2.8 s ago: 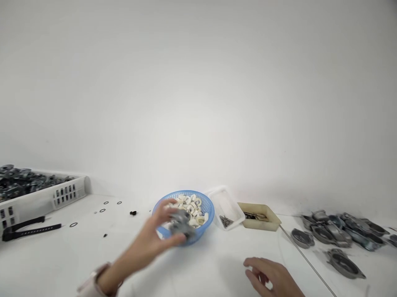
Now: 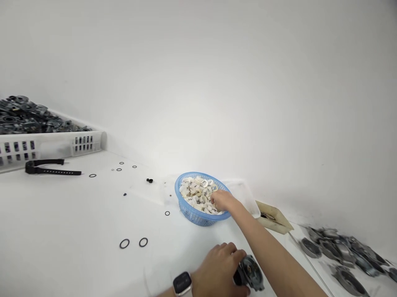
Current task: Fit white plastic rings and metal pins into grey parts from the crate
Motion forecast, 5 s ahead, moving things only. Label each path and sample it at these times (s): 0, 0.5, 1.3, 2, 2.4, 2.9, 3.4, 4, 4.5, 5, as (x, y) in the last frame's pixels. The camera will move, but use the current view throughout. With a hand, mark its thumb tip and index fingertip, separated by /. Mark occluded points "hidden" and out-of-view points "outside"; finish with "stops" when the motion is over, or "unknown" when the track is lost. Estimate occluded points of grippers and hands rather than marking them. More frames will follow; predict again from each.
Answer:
grey metal carburetor body: (249, 272) (249, 273) (249, 282) (250, 283) (249, 282) (250, 283) (249, 288) (248, 284) stops
white plastic ring float: hidden (232, 206) (253, 263) (253, 274) (252, 277) (249, 276) (248, 282) (247, 279) (247, 276) (248, 276)
left hand: outside/(249, 262) (241, 283)/(248, 263) outside/(245, 260) outside/(257, 273) outside/(256, 275) outside/(256, 264) outside/(255, 262) outside/(248, 268) outside/(251, 274) (251, 293)/(251, 271)
right hand: (209, 204)/(209, 199) (231, 205)/(228, 203) (256, 258)/(252, 261) (254, 265)/(261, 278) (252, 264)/(254, 270) (245, 212)/(245, 209) (235, 210)/(235, 205) (234, 208)/(235, 203) (238, 206)/(239, 202) (254, 234)/(253, 231)

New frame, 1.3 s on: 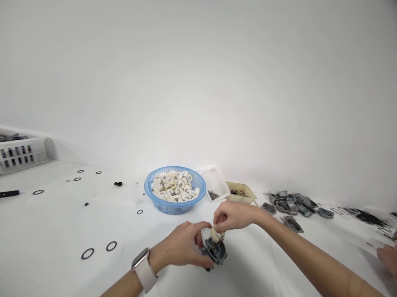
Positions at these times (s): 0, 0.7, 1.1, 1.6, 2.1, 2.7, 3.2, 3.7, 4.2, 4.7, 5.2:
white plastic ring float: (216, 234) (217, 243) (216, 245) (215, 246) (215, 251) (214, 248) (213, 246) stops
small metal pin: hidden hidden hidden hidden hidden hidden hidden (221, 213) (218, 237) stops
left hand: (213, 269)/(212, 234) (222, 272)/(221, 241) (222, 271)/(220, 243) (226, 275)/(221, 234) (226, 283)/(221, 233) (227, 279)/(216, 240) (217, 263)/(216, 243) (216, 258)/(216, 241) (213, 254)/(217, 246) (212, 252)/(219, 243) (213, 252)/(219, 243)
right hand: (218, 230)/(217, 233) (217, 235)/(223, 244) (216, 236)/(219, 240) (216, 195)/(217, 192) (210, 195)/(210, 191) (209, 193)/(209, 189) (211, 190)/(212, 187) (219, 211)/(220, 209) (219, 231)/(221, 234) stops

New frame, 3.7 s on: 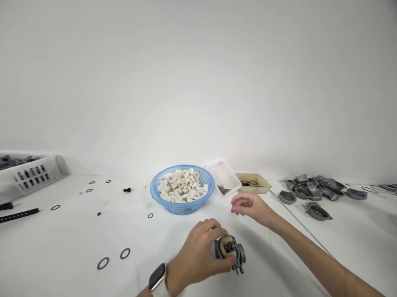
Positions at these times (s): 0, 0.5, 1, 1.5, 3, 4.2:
small metal pin: (233, 210) (232, 236) (233, 238) (234, 237) (235, 241) (235, 243)
left hand: (231, 259)/(230, 241) (228, 255)/(231, 247) stops
right hand: (230, 207)/(231, 204) (232, 231)/(235, 232) (231, 230)/(235, 233) (231, 231)/(234, 233) (239, 249)/(236, 241) (240, 250)/(236, 243)

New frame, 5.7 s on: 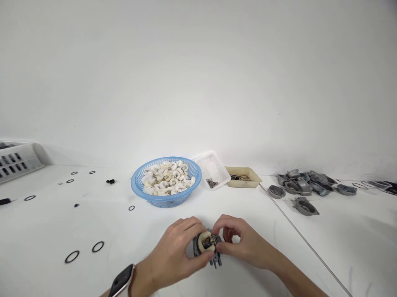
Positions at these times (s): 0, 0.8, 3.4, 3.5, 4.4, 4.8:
grey metal carburetor body: (208, 246) (208, 246) (366, 228) (366, 228) hidden hidden
white plastic ring float: (206, 242) (207, 242) (365, 221) (365, 221) hidden hidden
left hand: (208, 250)/(208, 241) (198, 230)/(203, 226) (214, 260)/(206, 245) (214, 258)/(207, 248) (202, 234)/(200, 225) (198, 229)/(198, 221)
right hand: (217, 248)/(214, 239) (210, 279)/(201, 225) (295, 196)/(297, 196) (296, 197)/(296, 197) (231, 224)/(219, 225) (231, 226)/(218, 226)

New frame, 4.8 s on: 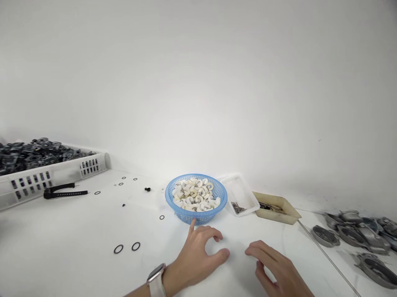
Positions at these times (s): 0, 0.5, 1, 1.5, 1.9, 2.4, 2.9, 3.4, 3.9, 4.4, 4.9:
left hand: (225, 253)/(225, 244) (223, 244)/(222, 242) (221, 242)/(222, 238) (222, 249)/(223, 240) (221, 245)/(221, 237) (221, 249)/(222, 240) (221, 249)/(222, 241) (221, 249)/(221, 244) (224, 252)/(223, 247) (222, 251)/(222, 247) (220, 247)/(220, 244)
right hand: (262, 261)/(247, 257) (261, 263)/(245, 259) (260, 264)/(245, 263) (260, 264)/(246, 263) (258, 264)/(246, 264) (261, 264)/(246, 263) (262, 264)/(247, 264) (260, 265)/(246, 265) stops

